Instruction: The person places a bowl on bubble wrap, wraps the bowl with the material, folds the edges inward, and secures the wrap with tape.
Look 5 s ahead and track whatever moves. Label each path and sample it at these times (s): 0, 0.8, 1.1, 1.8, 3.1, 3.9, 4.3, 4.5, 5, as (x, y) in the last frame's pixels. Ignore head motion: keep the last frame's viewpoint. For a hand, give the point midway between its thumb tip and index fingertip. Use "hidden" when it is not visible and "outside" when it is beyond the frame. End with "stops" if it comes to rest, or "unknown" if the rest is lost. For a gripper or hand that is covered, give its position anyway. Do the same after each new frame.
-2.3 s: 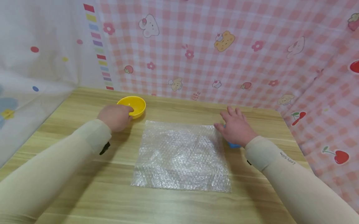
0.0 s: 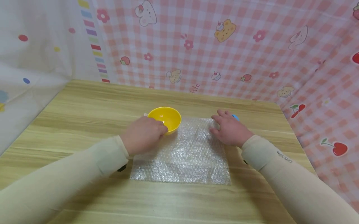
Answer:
yellow plastic bowl: (165, 119) (184, 137) (185, 139) stops
left hand: (161, 136) (178, 152) (179, 154) stops
right hand: (209, 123) (207, 125) (206, 125) (205, 125) (205, 123) (208, 116) (202, 119) (202, 119) (196, 122)

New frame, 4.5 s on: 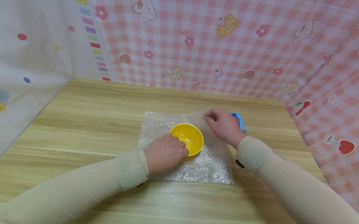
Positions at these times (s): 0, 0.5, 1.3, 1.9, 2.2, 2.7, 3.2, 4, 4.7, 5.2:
left hand: (180, 156) (181, 155) (181, 155) (181, 155) (181, 154) (181, 153) (177, 136) (156, 121) (150, 124) (152, 122)
right hand: (203, 117) (198, 120) (188, 128) (187, 137) (188, 141) (184, 140) (183, 141) unknown

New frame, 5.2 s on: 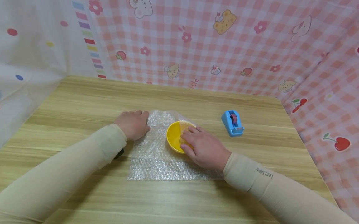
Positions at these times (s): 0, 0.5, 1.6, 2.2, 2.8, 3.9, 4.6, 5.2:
left hand: (149, 120) (149, 123) (148, 119) (144, 111) (149, 118) (163, 111) (172, 123) (175, 134)

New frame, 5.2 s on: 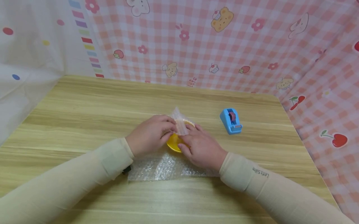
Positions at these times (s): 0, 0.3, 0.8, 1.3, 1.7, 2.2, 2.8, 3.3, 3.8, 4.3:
left hand: (174, 132) (173, 133) (176, 137) (180, 143) (181, 144) unknown
right hand: (177, 140) (178, 139) (183, 132) (183, 132) (183, 132) (184, 132) (186, 132) (190, 134) (194, 138) (201, 145)

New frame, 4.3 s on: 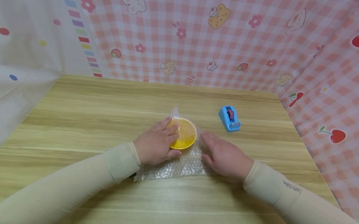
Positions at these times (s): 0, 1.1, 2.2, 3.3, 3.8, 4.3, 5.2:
right hand: (199, 143) (211, 158) (215, 153) (215, 156) (215, 158) (216, 151) (193, 135)

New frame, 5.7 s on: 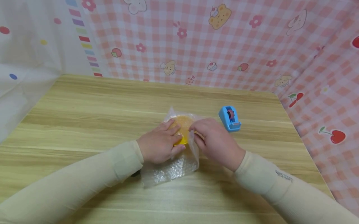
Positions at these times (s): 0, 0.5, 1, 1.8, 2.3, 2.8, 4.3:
clear bubble wrap sheet: (178, 151) (178, 151) (178, 150) (177, 151) (175, 152) (175, 151) (171, 147)
left hand: (182, 141) (183, 141) (184, 141) (185, 142) (179, 145) (178, 137) (155, 141)
right hand: (189, 134) (194, 133) (188, 132) (187, 131) (183, 124) stops

